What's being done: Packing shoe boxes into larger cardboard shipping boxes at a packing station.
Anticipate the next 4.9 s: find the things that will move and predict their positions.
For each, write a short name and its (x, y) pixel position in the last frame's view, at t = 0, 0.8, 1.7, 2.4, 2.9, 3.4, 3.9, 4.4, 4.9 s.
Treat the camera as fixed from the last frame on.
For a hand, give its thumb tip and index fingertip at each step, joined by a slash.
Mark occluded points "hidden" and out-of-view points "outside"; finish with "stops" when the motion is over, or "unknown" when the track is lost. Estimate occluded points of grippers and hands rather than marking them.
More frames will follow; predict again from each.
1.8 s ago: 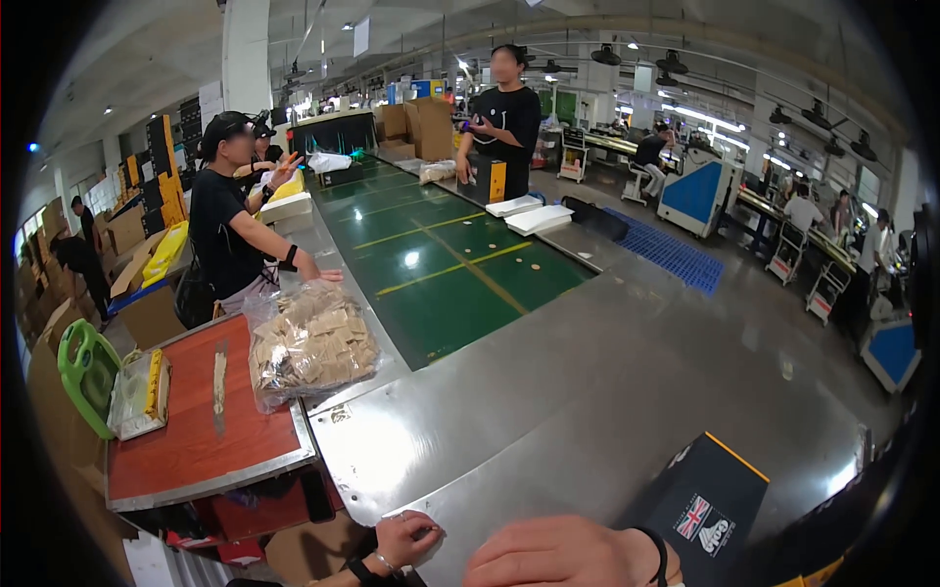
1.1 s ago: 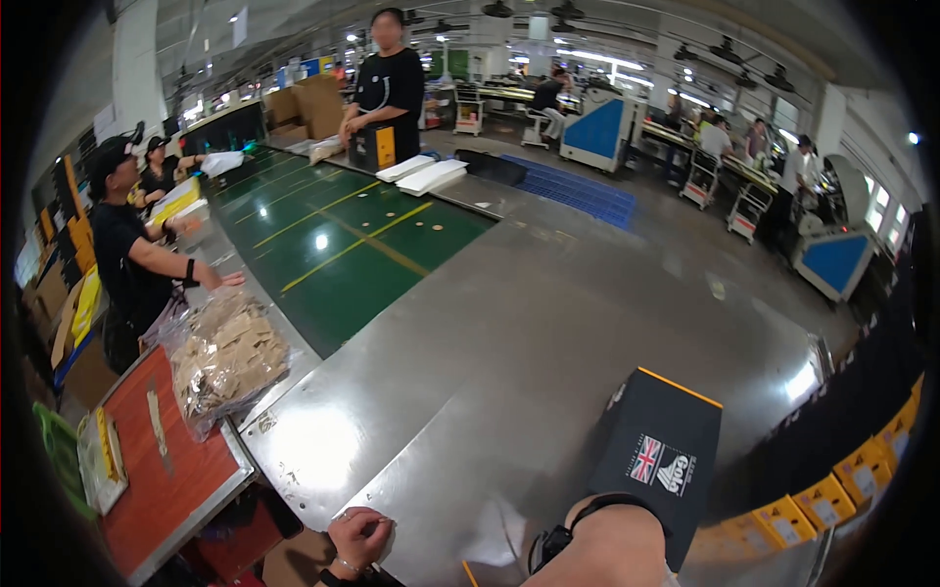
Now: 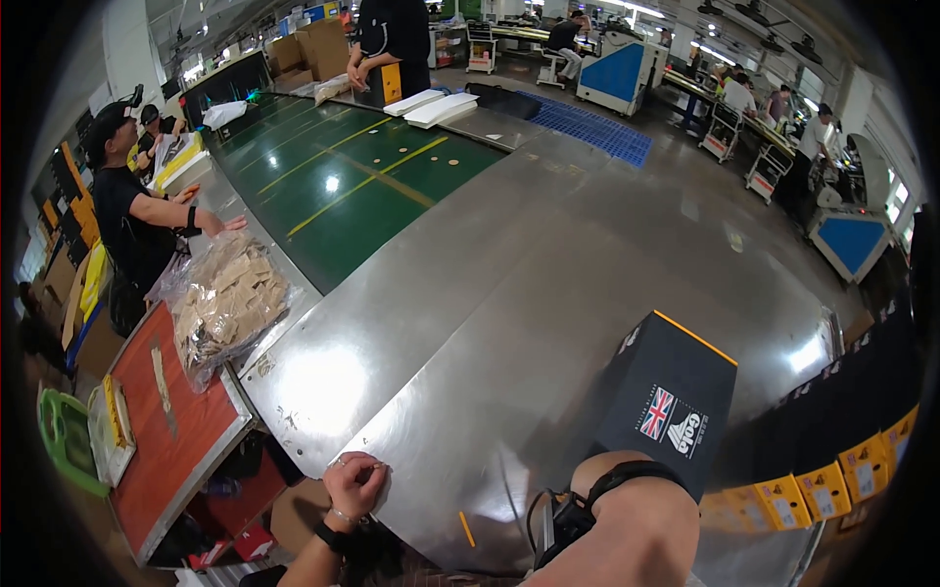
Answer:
left hand: (382, 467)/(374, 465) (386, 466)/(379, 465) (384, 468)/(379, 465) (366, 470)/(362, 472) (369, 464)/(363, 466) (392, 469)/(386, 467) (398, 472)/(393, 469) (401, 472)/(393, 470) (394, 469)/(386, 468)
right hand: outside outside outside (569, 560)/(578, 586) outside outside/(393, 567) (416, 537)/(364, 494) (409, 527)/(357, 491) (424, 557)/(361, 522)

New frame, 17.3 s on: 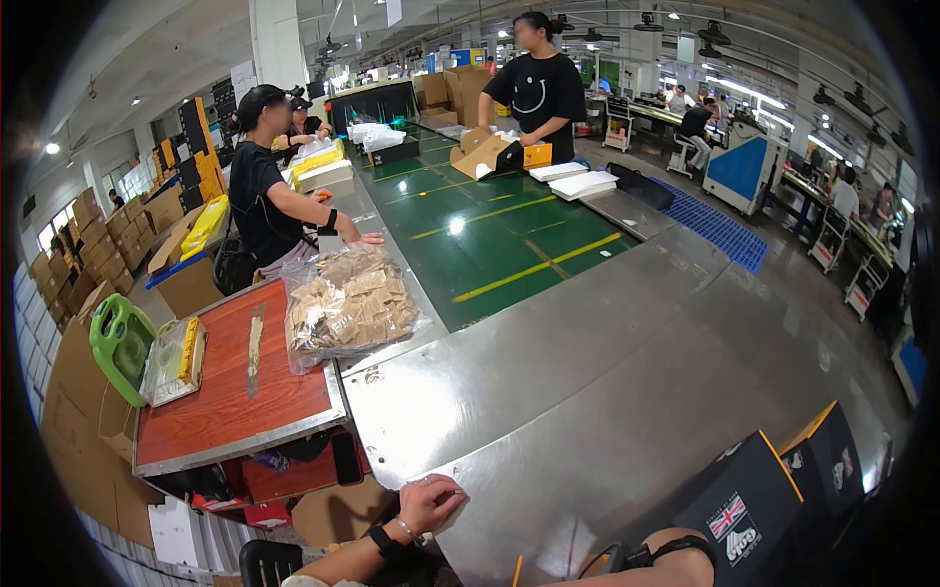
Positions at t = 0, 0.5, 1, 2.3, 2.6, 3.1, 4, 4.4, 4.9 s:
left hand: (464, 495)/(458, 491) (514, 469)/(512, 467) (569, 567)/(568, 562) unknown
right hand: outside (461, 534)/(447, 496) (497, 566)/(510, 551) unknown

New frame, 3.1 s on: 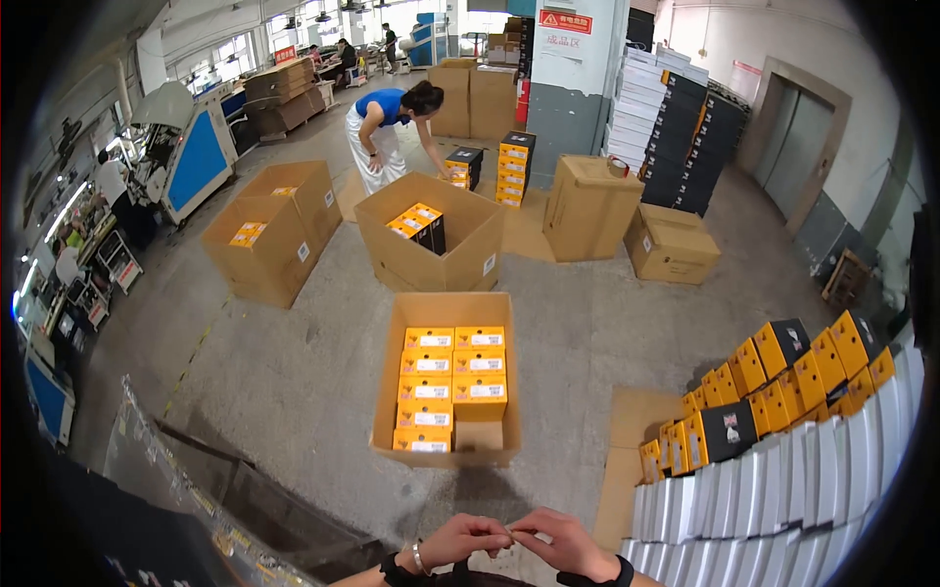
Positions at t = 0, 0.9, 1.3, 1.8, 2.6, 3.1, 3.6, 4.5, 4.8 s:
pair of black and yellow shoe boxes: (455, 175) (455, 175) (455, 175) (455, 175) (455, 175) (455, 175) (455, 175) (422, 195) (426, 197)
left hand: (505, 538)/(510, 543) (574, 236)/(575, 236) (555, 173)/(557, 178) (525, 160)/(524, 163) (496, 141)/(494, 145) (491, 158)/(489, 161) (463, 196)/(452, 208) (422, 207)/(416, 210) (428, 201)/(418, 202)
right hand: (516, 539)/(513, 532) (578, 216)/(577, 218) (560, 164)/(558, 168) (524, 119)/(525, 119) (517, 169)/(515, 173) (481, 157)/(477, 158) (471, 184)/(471, 186) (434, 188)/(433, 192) (443, 191)/(441, 196)

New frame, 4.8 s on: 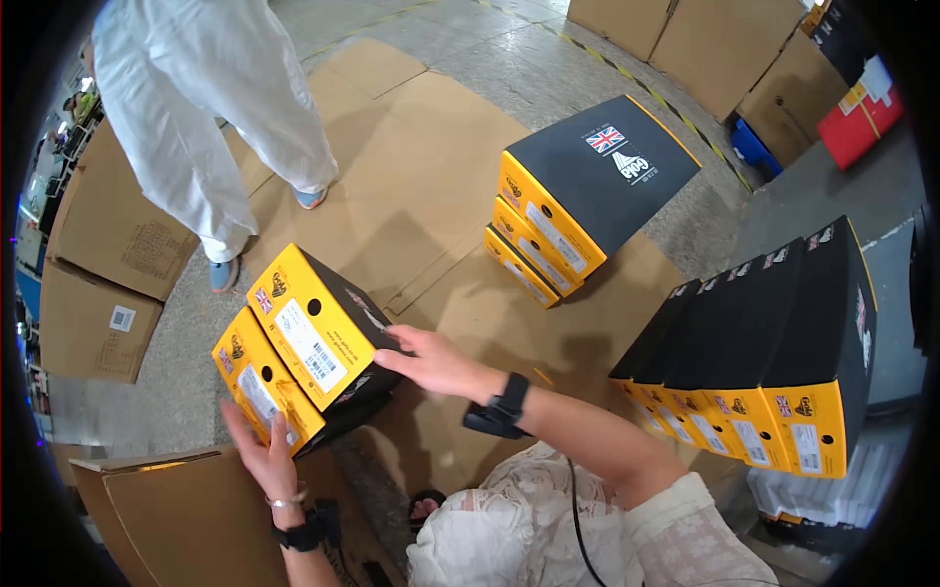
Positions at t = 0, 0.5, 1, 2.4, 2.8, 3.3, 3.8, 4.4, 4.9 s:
stack of three black and yellow shoe boxes: (587, 198) (587, 198) (582, 202) (603, 238) (605, 358) (588, 384) (589, 390) (827, 153) hidden
left hand: (272, 418)/(241, 401) (461, 461)/(452, 423) (463, 460)/(456, 429) (460, 446)/(454, 420) (471, 396)/(466, 376) (494, 382)/(503, 377) (526, 388)/(535, 382) (763, 363)/(726, 318) unknown
right hand: (378, 355)/(384, 340) (537, 322)/(536, 322) (558, 286)/(554, 292) (543, 353)/(547, 332) (587, 410)/(587, 395) (607, 402)/(599, 394) (612, 384)/(582, 373) (844, 242)/(793, 220) (862, 367)/(841, 365)

